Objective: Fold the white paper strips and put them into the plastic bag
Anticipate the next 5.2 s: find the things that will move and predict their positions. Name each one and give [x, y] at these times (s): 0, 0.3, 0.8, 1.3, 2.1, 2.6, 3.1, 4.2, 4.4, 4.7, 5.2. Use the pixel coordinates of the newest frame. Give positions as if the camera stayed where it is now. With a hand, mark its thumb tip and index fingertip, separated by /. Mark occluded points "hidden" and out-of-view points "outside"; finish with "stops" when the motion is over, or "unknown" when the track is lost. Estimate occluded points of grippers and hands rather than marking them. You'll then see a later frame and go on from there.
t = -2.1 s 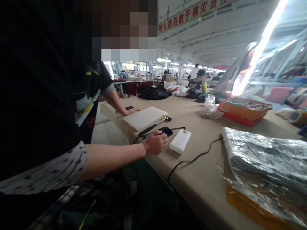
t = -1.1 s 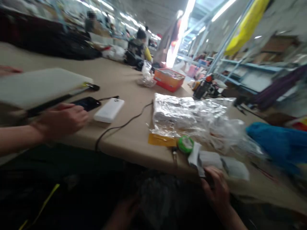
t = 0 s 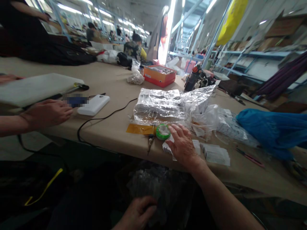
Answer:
white paper label strips: hidden hidden [176, 153] [170, 167] [171, 181] [170, 183] [168, 183] [165, 189] [165, 189] [165, 188] [168, 208]
left hand: [154, 207]/[157, 208] [156, 203]/[158, 205] [174, 182]/[175, 188] [176, 165]/[176, 165] [176, 171]/[179, 175] [178, 173]/[181, 176] [175, 177]/[176, 176] [172, 180]/[174, 178] [174, 178]/[176, 178] [171, 177]/[175, 179] [178, 192]/[179, 209]
right hand: [168, 140]/[168, 130] [181, 159]/[183, 160] [181, 161]/[176, 159] [178, 181]/[173, 179] [193, 165]/[189, 165] [175, 187]/[171, 190] [210, 168]/[215, 156] [169, 192]/[163, 193] [169, 193]/[163, 192] [177, 188]/[176, 176] [175, 199]/[166, 191]

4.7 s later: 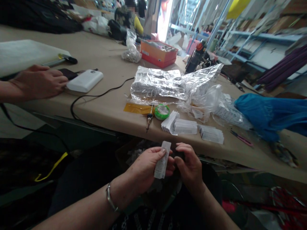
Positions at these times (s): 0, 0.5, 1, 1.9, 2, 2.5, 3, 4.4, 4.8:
white paper label strips: [162, 160] [166, 175] [159, 168] [153, 159] [152, 155] [145, 142] [146, 139] hidden hidden
left hand: [169, 151]/[172, 153] [174, 163]/[175, 176] [168, 160]/[168, 167] [161, 154]/[160, 164] [159, 153]/[158, 163] [144, 139]/[147, 141] [143, 136]/[147, 138] [144, 150]/[147, 151] [170, 139]/[173, 145]
right hand: [174, 160]/[173, 151] [172, 168]/[164, 163] [167, 159]/[165, 145] [158, 149]/[160, 152] [156, 148]/[158, 151] [148, 140]/[149, 142] [148, 137]/[148, 139] [175, 136]/[171, 134] [174, 142]/[171, 143]

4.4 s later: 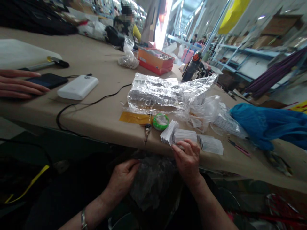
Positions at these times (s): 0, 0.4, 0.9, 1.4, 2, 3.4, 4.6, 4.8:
white paper label strips: hidden [172, 146] [166, 164] [167, 170] [169, 174] [163, 178] [164, 198] [162, 197]
left hand: [142, 165]/[144, 166] [171, 154]/[174, 160] [173, 158]/[172, 157] [171, 161]/[175, 164] [177, 166]/[176, 167] [172, 164]/[174, 168] [174, 186]/[175, 199] [171, 185]/[172, 196]
right hand: [175, 149]/[171, 146] [175, 156]/[172, 157] [184, 154]/[181, 145] [188, 160]/[183, 161] [174, 179]/[169, 178] [168, 182]/[161, 184] [173, 189]/[165, 181] [170, 186]/[161, 170]

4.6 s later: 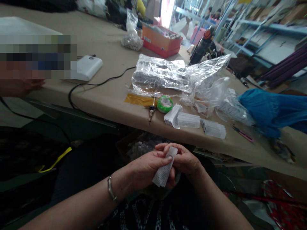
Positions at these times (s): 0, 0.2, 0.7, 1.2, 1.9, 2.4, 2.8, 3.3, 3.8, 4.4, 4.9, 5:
white paper label strips: [165, 167] [163, 165] [162, 162] [160, 161] [151, 139] [148, 131] [148, 131] [148, 128] hidden hidden hidden hidden
white paper label strips: hidden hidden hidden hidden hidden hidden hidden hidden hidden [176, 123] [168, 139] [165, 141]
left hand: [174, 158]/[175, 168] [172, 157]/[172, 166] [171, 153]/[172, 162] [170, 151]/[170, 160] [156, 141]/[159, 144] [145, 129]/[148, 132] [146, 127]/[149, 130] [146, 126]/[149, 129] [141, 135]/[144, 133] [175, 126]/[177, 133] [175, 134]/[174, 135] [173, 136]/[172, 137]
right hand: [173, 160]/[166, 155] [170, 157]/[163, 146] [171, 151]/[166, 142] [170, 151]/[169, 139] [156, 138]/[157, 140] [150, 131]/[150, 133] [150, 129]/[150, 131] [150, 127]/[150, 130] [179, 131]/[176, 126] [183, 133]/[178, 133] [185, 133]/[183, 126] [186, 132]/[183, 127]

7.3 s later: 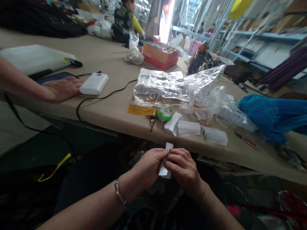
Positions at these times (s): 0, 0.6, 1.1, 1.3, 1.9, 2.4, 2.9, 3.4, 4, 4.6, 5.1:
white paper label strips: [166, 161] [164, 162] [162, 173] [160, 174] [159, 186] [159, 174] [160, 174] [158, 172] [151, 150] [149, 141] [149, 139]
left hand: [175, 153]/[176, 154] [171, 151]/[174, 156] [174, 165]/[171, 172] [170, 164]/[170, 172] [169, 176]/[172, 184] [169, 166]/[169, 174] [171, 164]/[171, 171] [168, 161]/[168, 169] [156, 152]/[158, 156] [147, 138]/[150, 142] [148, 136]/[150, 139]
right hand: [170, 165]/[164, 165] [176, 152]/[176, 149] [166, 158]/[168, 161] [166, 160]/[164, 156] [165, 178]/[163, 171] [168, 164]/[167, 150] [168, 165]/[164, 155] [167, 157]/[166, 157] [155, 149]/[156, 152] [152, 139]/[152, 141] [152, 137]/[152, 139]

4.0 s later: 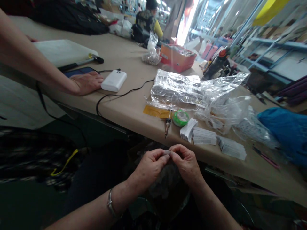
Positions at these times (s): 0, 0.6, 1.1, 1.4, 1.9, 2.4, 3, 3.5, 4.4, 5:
white paper label strips: [167, 155] [164, 144] [165, 142] [165, 142] hidden hidden hidden hidden hidden hidden
white paper label strips: hidden hidden hidden hidden hidden [189, 142] [181, 156] [180, 161] [183, 167] [179, 169]
left hand: [172, 157]/[173, 161] [164, 141]/[166, 145] [164, 139]/[166, 143] [164, 139]/[166, 143] [159, 149]/[161, 146] [184, 150]/[185, 154] [190, 149]/[190, 150] [187, 153]/[189, 155] [194, 160]/[194, 160] [188, 159]/[188, 162]
right hand: [171, 153]/[171, 157] [168, 143]/[167, 145] [168, 141]/[167, 143] [167, 141]/[166, 143] [190, 146]/[190, 138] [192, 151]/[189, 150] [195, 159]/[194, 151] [205, 150]/[201, 147] [189, 171]/[183, 174] [225, 161]/[234, 150]

